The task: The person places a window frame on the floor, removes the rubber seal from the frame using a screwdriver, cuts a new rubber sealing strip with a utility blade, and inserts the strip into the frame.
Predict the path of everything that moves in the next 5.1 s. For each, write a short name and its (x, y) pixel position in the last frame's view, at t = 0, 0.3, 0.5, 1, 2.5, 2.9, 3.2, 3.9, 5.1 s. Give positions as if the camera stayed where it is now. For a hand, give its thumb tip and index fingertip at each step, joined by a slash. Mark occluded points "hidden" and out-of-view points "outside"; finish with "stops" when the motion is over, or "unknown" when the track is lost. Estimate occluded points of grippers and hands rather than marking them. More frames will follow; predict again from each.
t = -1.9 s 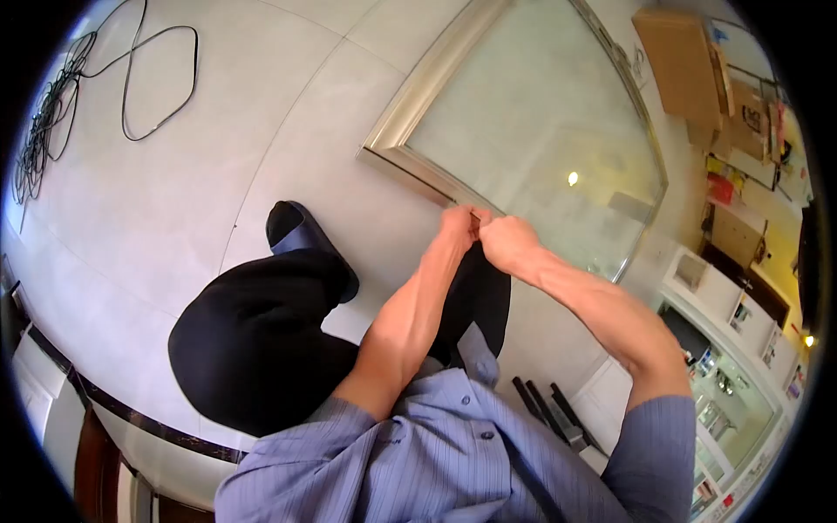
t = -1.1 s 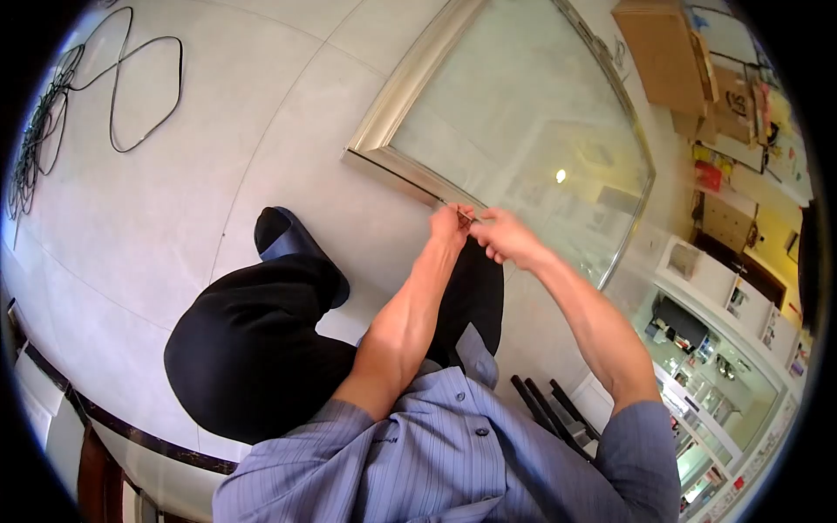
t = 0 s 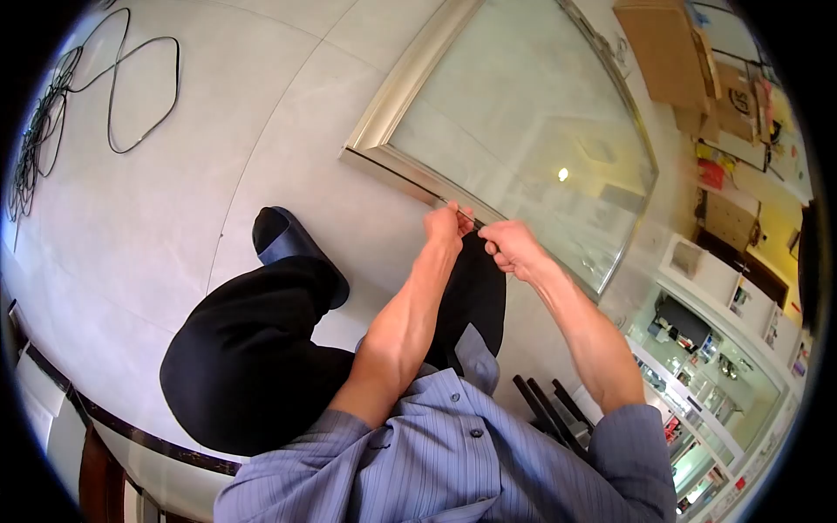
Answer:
black-handled screwdriver: (479, 225) (484, 224) (483, 223) (476, 219) (482, 213) (479, 217) (484, 217) (484, 202) (447, 214)
left hand: (453, 200)/(460, 206) (456, 200)/(465, 205) (455, 202)/(466, 205) (457, 197)/(466, 203) (454, 199)/(460, 201) (452, 201)/(459, 202) (448, 199)/(460, 197) (442, 206)/(438, 195) (382, 211)/(375, 202)
right hand: (483, 232)/(484, 238) (493, 235)/(498, 231) (495, 231)/(502, 236) (484, 231)/(490, 215) (501, 224)/(498, 215) (495, 236)/(490, 225) (499, 209)/(499, 203) (491, 200)/(504, 181) (461, 232)/(458, 214)

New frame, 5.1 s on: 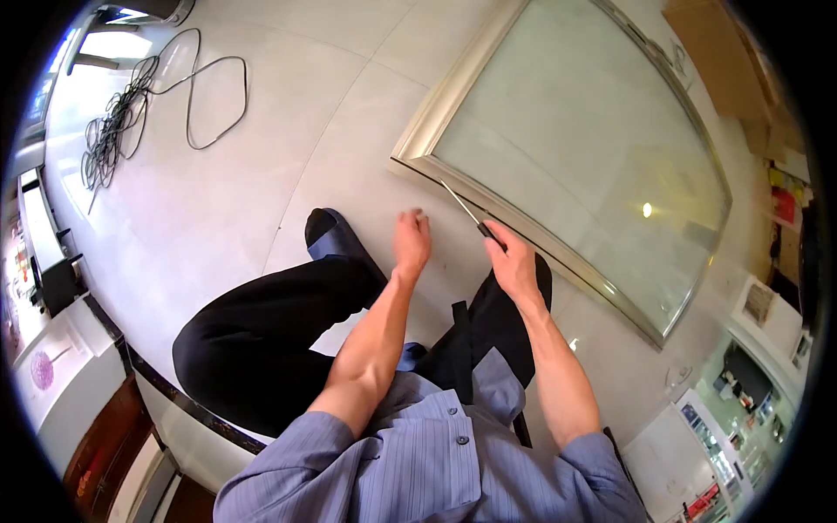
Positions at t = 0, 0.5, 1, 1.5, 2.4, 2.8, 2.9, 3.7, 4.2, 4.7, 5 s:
black-handled screwdriver: (477, 222) (461, 200) (456, 197) (451, 194) (436, 186) (552, 234) (567, 261) (556, 321) (555, 315) (596, 296) (599, 290)
left hand: (425, 220)/(419, 211) (394, 174)/(382, 161) (398, 173)/(392, 160) (398, 172)/(389, 164) (407, 171)/(396, 164) (418, 169)/(399, 170) (420, 170)/(398, 174) (514, 223)/(498, 232) (514, 228)/(500, 239) (428, 192)/(419, 200) (427, 201)/(419, 206)
right hand: (490, 241)/(490, 224) (475, 212)/(470, 198) (472, 213)/(467, 197) (467, 210)/(460, 195) (451, 200)/(447, 184) (555, 261)/(558, 251) (564, 284)/(566, 276) (556, 334)/(554, 329) (551, 330)/(549, 328) (586, 281)/(581, 297) (591, 283)/(581, 293)

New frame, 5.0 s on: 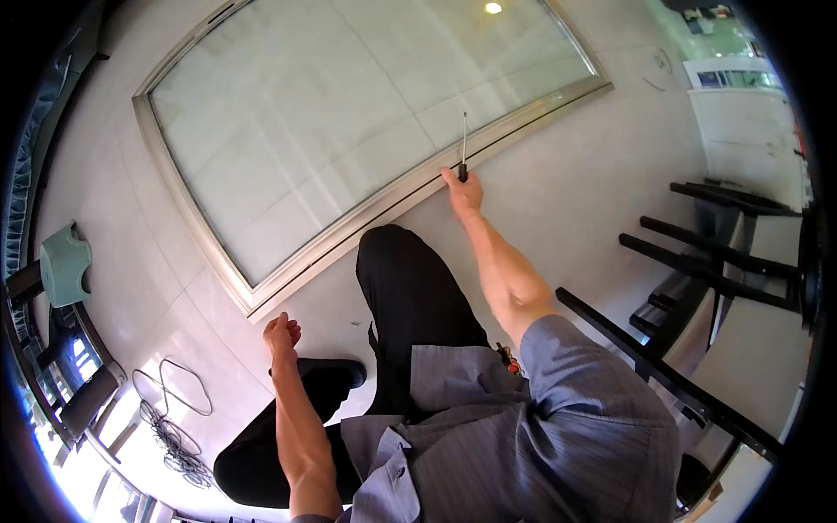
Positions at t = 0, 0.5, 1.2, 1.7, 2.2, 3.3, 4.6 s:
black-handled screwdriver: (463, 157) (473, 161) (455, 264) (449, 285) (518, 239) (368, 310) (351, 501)
left hand: (282, 311)/(286, 316) (281, 307)/(285, 311) (195, 377)/(186, 364) (287, 372)/(275, 354) (371, 409)/(367, 392) (348, 412)/(342, 402) outside
right hand: (444, 168)/(459, 179) (452, 166)/(456, 179) (457, 268)/(463, 265) (452, 297)/(463, 293) (513, 243)/(517, 254) (380, 299)/(380, 292) outside

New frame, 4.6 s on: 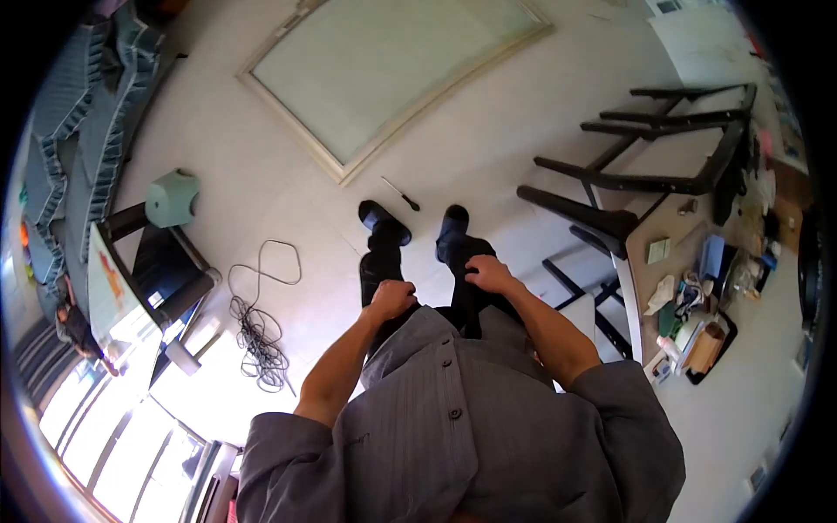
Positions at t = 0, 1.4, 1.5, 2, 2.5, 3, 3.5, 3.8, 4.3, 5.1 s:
metal utility blade: outside outside outside outside outside outside (305, 6) (234, 6) (169, 9) (126, 210)
left hand: (413, 298)/(410, 293) (193, 253)/(200, 254) (190, 249)/(196, 250) (128, 195)/(132, 196) (110, 86)/(110, 89) (135, 17)/(131, 14) (138, 11)/(135, 12) (136, 18)/(132, 19) (139, 15)/(135, 15) (147, 30)/(149, 31)
right hand: (468, 278)/(468, 267) (243, 186)/(251, 183) (237, 178)/(244, 175) (140, 107)/(145, 109) (166, 62)/(164, 67) (221, 30)/(225, 29) (307, 5)/(309, 9) (233, 10)/(238, 11) (167, 15)/(172, 18) (127, 210)/(128, 211)

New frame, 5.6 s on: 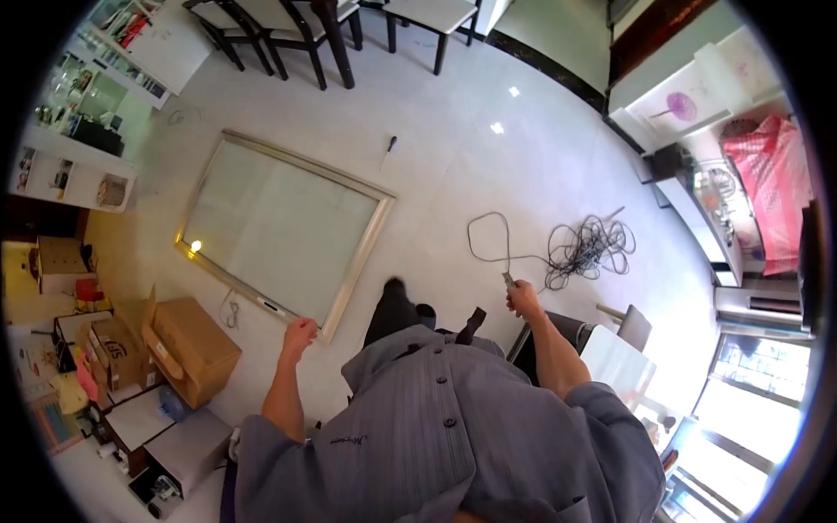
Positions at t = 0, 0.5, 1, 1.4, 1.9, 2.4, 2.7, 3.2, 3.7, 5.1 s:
metal utility blade: (509, 281) (519, 209) (490, 96) (408, 26) (309, 51) (213, 69) (201, 85) (215, 118) (227, 135) (224, 138)
left hand: (314, 325)/(316, 325) (329, 206)/(326, 213) (302, 128)/(301, 134) (337, 143)/(341, 147) (257, 109)/(261, 111) (218, 59)/(219, 64) (205, 80)/(207, 85) (215, 117)/(218, 121) (227, 134)/(227, 138) (228, 134)/(227, 136)
right hand: (508, 290)/(506, 294) (520, 216)/(518, 218) (485, 95)/(493, 106) (408, 27)/(415, 32) (310, 50)/(318, 52) (216, 69)/(221, 73) (200, 82)/(206, 86) (227, 91)/(230, 93) (235, 116)/(238, 117) (220, 127)/(222, 128)

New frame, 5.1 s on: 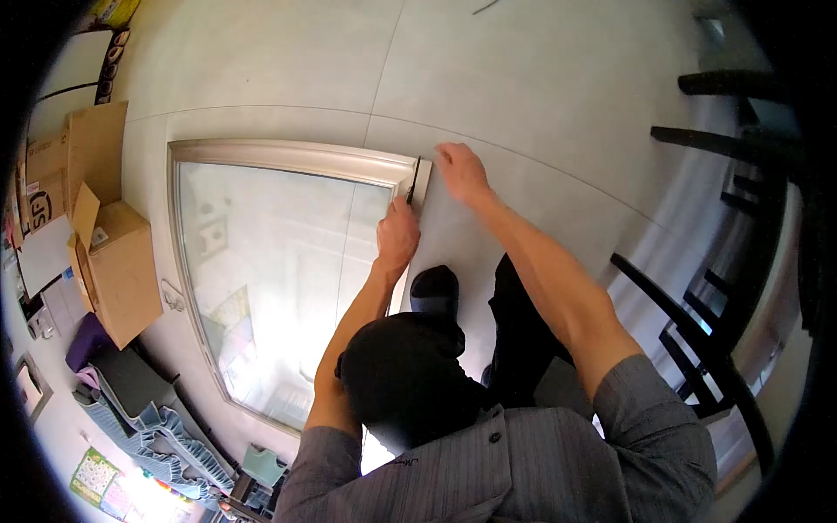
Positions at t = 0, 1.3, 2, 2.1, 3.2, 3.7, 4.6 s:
metal utility blade: (398, 194) (399, 196) (394, 192) (395, 191) (393, 196) (376, 233) (293, 322)
left hand: (409, 210)/(403, 208) (406, 210)/(400, 205) (400, 203)/(391, 199) (400, 203)/(391, 200) (398, 207)/(391, 204) (380, 244)/(376, 240) (314, 324)/(321, 327)
right hand: (438, 157)/(442, 153) (424, 157)/(424, 154) (424, 165)/(424, 159) (425, 162)/(425, 157) (419, 166)/(433, 180) (419, 181)/(430, 189) (441, 301)/(446, 316)

